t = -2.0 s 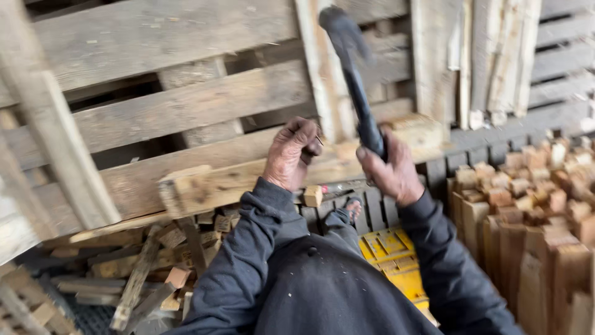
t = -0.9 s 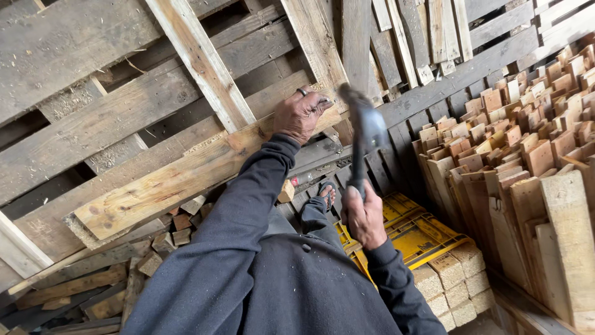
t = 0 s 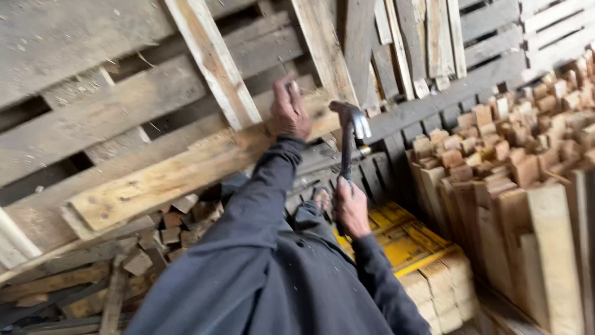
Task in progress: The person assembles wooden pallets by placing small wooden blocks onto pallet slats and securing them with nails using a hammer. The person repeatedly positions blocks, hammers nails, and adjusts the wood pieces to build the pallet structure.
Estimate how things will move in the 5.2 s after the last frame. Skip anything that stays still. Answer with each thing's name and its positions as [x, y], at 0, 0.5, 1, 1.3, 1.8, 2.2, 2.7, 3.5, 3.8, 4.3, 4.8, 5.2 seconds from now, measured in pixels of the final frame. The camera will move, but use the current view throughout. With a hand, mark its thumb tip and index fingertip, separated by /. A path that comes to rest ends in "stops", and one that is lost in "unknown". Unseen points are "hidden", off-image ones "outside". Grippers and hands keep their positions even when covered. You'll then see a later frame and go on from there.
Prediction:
claw hammer with black handle: [347, 149] [341, 155] [349, 154] [407, 158] [347, 167] [359, 174] [502, 264] [490, 208] [346, 171] [328, 161] [248, 165] [280, 155]
bunch of nails: [292, 87] [294, 84] [291, 85] [285, 87] [290, 93] [309, 127] [280, 108] [276, 103] [282, 98] [244, 151] [178, 220] [173, 208]
left hand: [292, 80]/[292, 72] [296, 80]/[296, 74] [296, 77]/[296, 81] [299, 77]/[294, 82] [310, 89]/[306, 88] [322, 127]/[321, 117] [287, 103]/[289, 91] [272, 95]/[276, 89] [273, 94]/[279, 85] [243, 144]/[242, 134] [167, 215]/[165, 209] [158, 196]/[165, 197]
right hand: [362, 176]/[347, 188] [348, 175]/[343, 183] [356, 173]/[356, 186] [367, 192]/[365, 191] [337, 204]/[335, 207] [347, 213]/[343, 214] [412, 260]/[391, 223] [464, 222]/[450, 215] [351, 195]/[352, 208] [328, 190]/[330, 202] [261, 186]/[272, 193] [289, 183]/[295, 192]

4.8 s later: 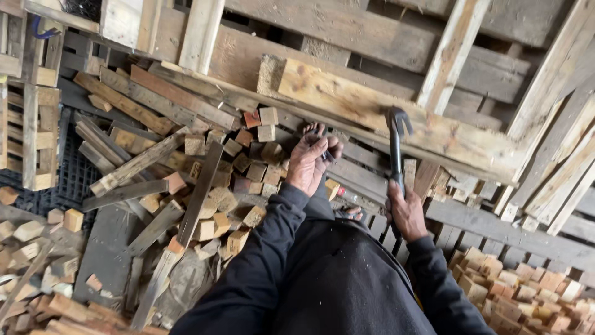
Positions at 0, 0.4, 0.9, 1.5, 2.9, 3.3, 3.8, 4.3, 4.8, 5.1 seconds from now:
claw hammer with black handle: [396, 158] [425, 173] [444, 169] [440, 185] [430, 198] [428, 193] [422, 207] [506, 212] [461, 190] [398, 221]
bunch of nails: [324, 151] [333, 140] [343, 158] [353, 178] [387, 226] [386, 134] [397, 131] [410, 130] [394, 116] hidden
left hand: [322, 140]/[324, 135] [334, 123]/[336, 127] [368, 147]/[367, 151] [360, 159]/[360, 164] [387, 225]/[382, 223] [396, 141]/[396, 137] [406, 135]/[403, 132] [415, 133]/[413, 129] [402, 115]/[400, 112] [384, 103]/[370, 102]
right hand: [393, 182]/[389, 194] [415, 198]/[407, 209] [437, 194]/[429, 208] [423, 213]/[415, 220] [397, 228]/[402, 223] [398, 219]/[402, 223] [402, 228]/[401, 236] [462, 231]/[446, 222] [437, 223]/[428, 228] [393, 254]/[401, 262]

